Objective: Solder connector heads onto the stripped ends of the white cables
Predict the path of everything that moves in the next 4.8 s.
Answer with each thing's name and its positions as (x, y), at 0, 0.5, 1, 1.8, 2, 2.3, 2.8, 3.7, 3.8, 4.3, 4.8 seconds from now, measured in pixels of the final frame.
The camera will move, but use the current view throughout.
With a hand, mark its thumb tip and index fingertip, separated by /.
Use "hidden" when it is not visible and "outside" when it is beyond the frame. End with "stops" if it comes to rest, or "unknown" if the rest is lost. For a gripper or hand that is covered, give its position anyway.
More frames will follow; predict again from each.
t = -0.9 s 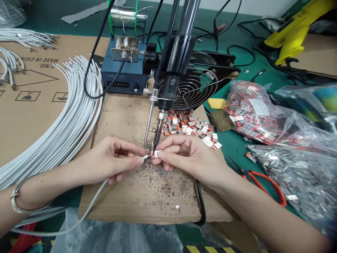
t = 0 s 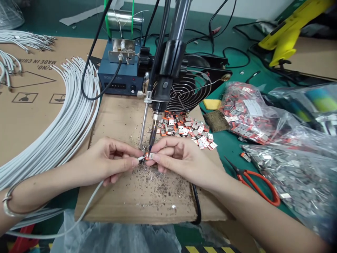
white cable: (91, 201) (91, 200) (91, 201) (91, 201) (91, 200) (91, 200) (90, 201) (82, 210) stops
left hand: (140, 163)/(141, 161) (141, 163)/(143, 160) (141, 162)/(142, 161) (141, 160)/(143, 161) (141, 162)/(143, 161) (141, 161)/(142, 161) (140, 161)/(141, 160) (140, 159)/(136, 164) stops
right hand: (147, 160)/(152, 155) (148, 156)/(153, 155) (141, 166)/(151, 155) (149, 157)/(152, 154) (149, 157)/(153, 154) stops

